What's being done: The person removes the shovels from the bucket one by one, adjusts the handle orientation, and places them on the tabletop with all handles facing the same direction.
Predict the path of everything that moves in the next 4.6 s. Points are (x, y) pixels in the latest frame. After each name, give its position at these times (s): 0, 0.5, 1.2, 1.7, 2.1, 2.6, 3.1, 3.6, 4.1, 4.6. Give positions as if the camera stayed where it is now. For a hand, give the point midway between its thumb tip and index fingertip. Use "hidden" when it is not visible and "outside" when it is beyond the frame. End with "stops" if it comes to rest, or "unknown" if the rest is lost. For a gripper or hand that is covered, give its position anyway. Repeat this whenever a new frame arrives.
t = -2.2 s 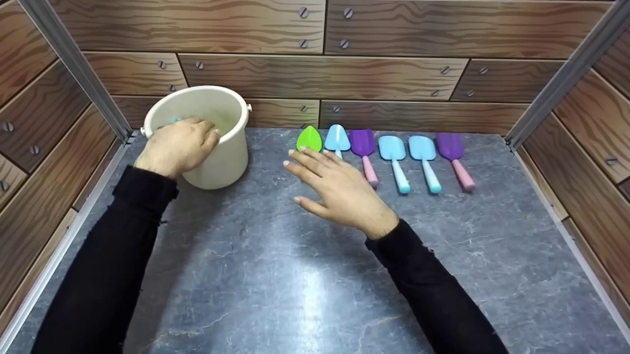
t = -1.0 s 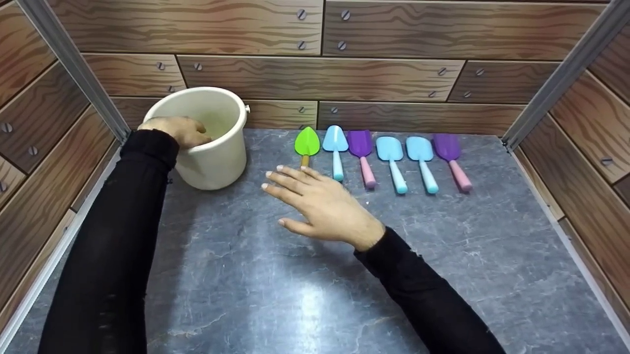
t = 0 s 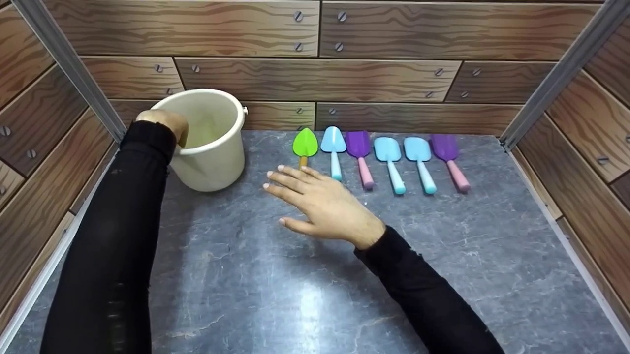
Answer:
light blue pointed shovel: hidden hidden (188, 138) (182, 131) (187, 116) (195, 94) (219, 94) (248, 110) (265, 127) (270, 140)
left hand: (188, 153) (193, 151) (201, 141) (194, 126) (191, 110) (196, 95) (221, 101) (252, 123) (270, 141) (273, 152)

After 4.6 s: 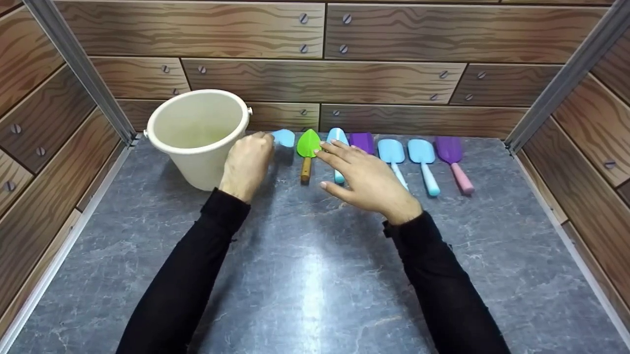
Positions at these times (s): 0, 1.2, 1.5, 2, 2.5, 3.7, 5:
light blue pointed shovel: (274, 141) (276, 155) stops
left hand: (277, 152) (284, 170) (285, 177) (285, 167) (284, 129) (235, 130) (228, 161)
right hand: (327, 174) (328, 175) (328, 175) (329, 173) (325, 174) (310, 186) (306, 193)

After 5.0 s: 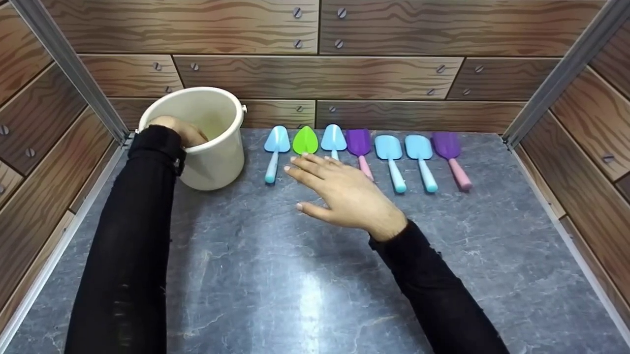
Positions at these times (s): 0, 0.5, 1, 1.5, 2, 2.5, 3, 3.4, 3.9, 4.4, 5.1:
green shovel with wooden handle: hidden hidden hidden (197, 133) (197, 122) (192, 107) (199, 89) (216, 90) (247, 113) (276, 138) (304, 168)
left hand: (223, 160) (209, 161) (197, 148) (208, 132) (200, 114) (193, 101) (199, 89) (218, 99) (249, 129) (276, 151) (304, 179)
right hand: (302, 192) (303, 191) (303, 191) (305, 188) (307, 187) (307, 185) (307, 184) (309, 179) (314, 167) (314, 166) (311, 174)

